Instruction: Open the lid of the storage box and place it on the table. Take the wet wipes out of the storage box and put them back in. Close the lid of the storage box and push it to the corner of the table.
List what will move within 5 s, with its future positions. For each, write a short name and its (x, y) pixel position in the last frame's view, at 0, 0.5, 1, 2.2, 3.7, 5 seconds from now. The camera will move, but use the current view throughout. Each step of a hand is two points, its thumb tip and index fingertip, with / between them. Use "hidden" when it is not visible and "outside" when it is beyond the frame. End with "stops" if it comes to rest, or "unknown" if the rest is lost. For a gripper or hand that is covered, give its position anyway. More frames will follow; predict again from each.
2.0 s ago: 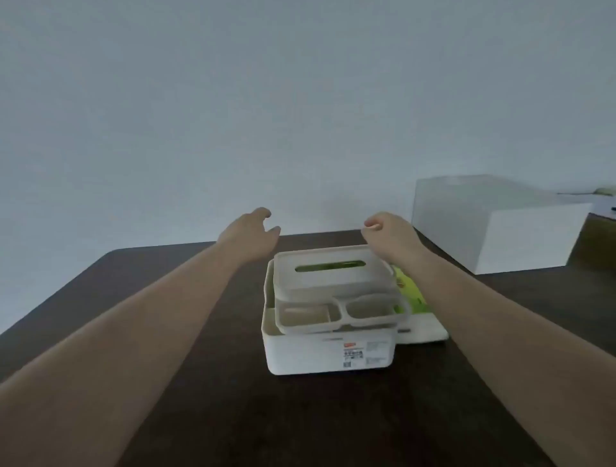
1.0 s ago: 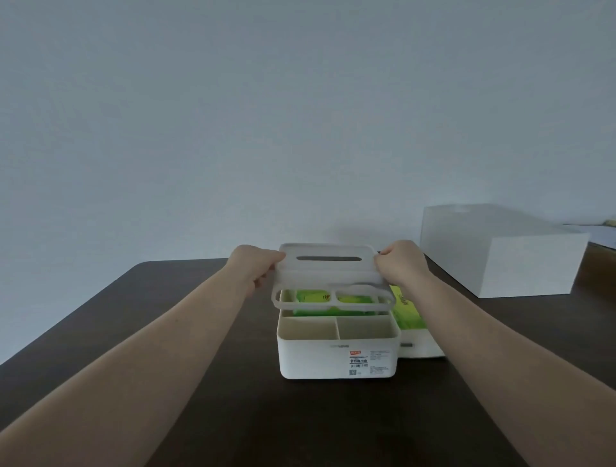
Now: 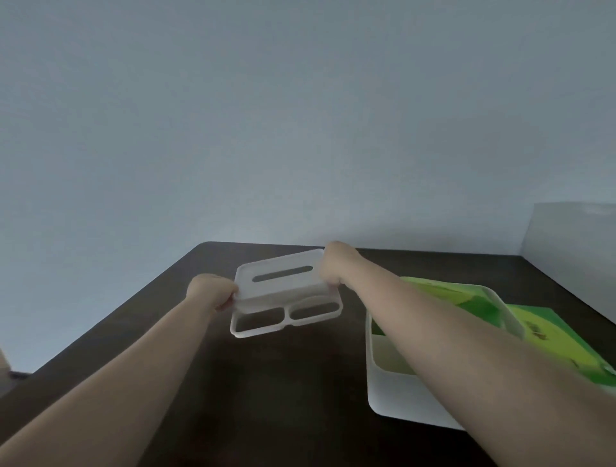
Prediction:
white slotted lid: (285, 291) (283, 309) (292, 309) stops
green wet wipes pack: (452, 300) (452, 300) (452, 300) (454, 280) (386, 270) (386, 270)
green wet wipes pack: (558, 342) (558, 342) (558, 342) (571, 377) (452, 318) (456, 312)
left hand: (228, 296)/(233, 291) (231, 302)/(233, 299) (284, 270)/(291, 272) (424, 264)/(423, 267) (348, 267)/(352, 270) (236, 306)/(233, 309)
right hand: (331, 277)/(326, 280) (323, 291)/(322, 291) (362, 257)/(357, 267) (505, 351)/(516, 306) (447, 337)/(388, 284) (305, 301)/(316, 292)

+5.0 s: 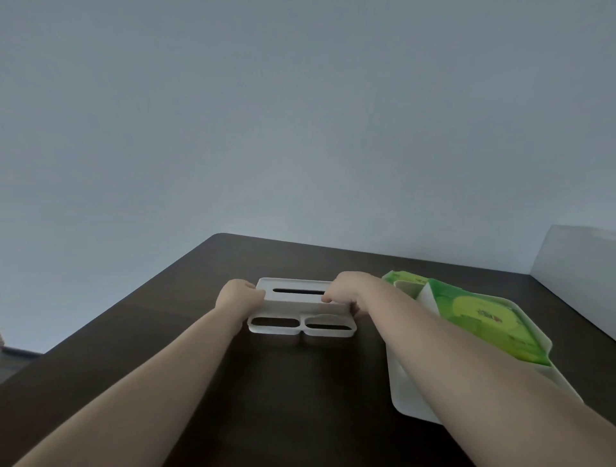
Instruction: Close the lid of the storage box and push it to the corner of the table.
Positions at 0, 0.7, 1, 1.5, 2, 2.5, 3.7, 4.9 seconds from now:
white slotted lid: (301, 305) (365, 265) (425, 278) (435, 313) (431, 317) (426, 317) (431, 317) (433, 315)
white storage box: (424, 380) (424, 380) (424, 380) (424, 380) (424, 380) (424, 380) (453, 383) (453, 380)
green wet wipes pack: (484, 322) (484, 322) (484, 322) (484, 322) (484, 322) (484, 322) (483, 317) (498, 327)
left hand: (257, 298)/(256, 301) (337, 247)/(334, 260) (412, 258)/(403, 269) (419, 291)/(414, 290) (406, 294)/(414, 299) (404, 278)/(393, 264) (422, 283)/(388, 278) (391, 348)/(398, 360)
right hand: (328, 298)/(336, 291) (440, 256)/(451, 269) (528, 286)/(522, 294) (556, 327)/(564, 340) (562, 337)/(558, 345) (523, 308)/(510, 296) (527, 306)/(521, 294) (560, 391)/(544, 397)

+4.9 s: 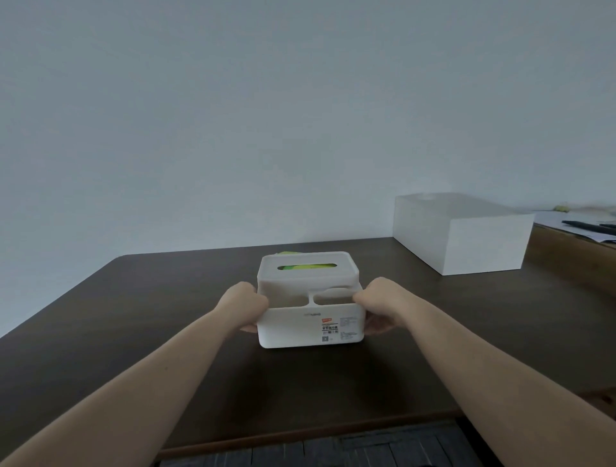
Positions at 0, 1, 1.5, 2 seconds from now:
white slotted lid: (309, 279) (377, 236) (377, 224) (381, 224)
white storage box: (310, 318) (382, 259) (382, 243) (383, 241)
green wet wipes pack: (308, 267) (386, 214) (381, 209) (382, 211)
left hand: (254, 304)/(261, 312) (342, 252)/(344, 257) (348, 234)/(349, 244) (352, 228)/(353, 237)
right hand: (361, 301)/(357, 308) (421, 253)/(415, 255) (414, 234)/(412, 240) (413, 231)/(415, 237)

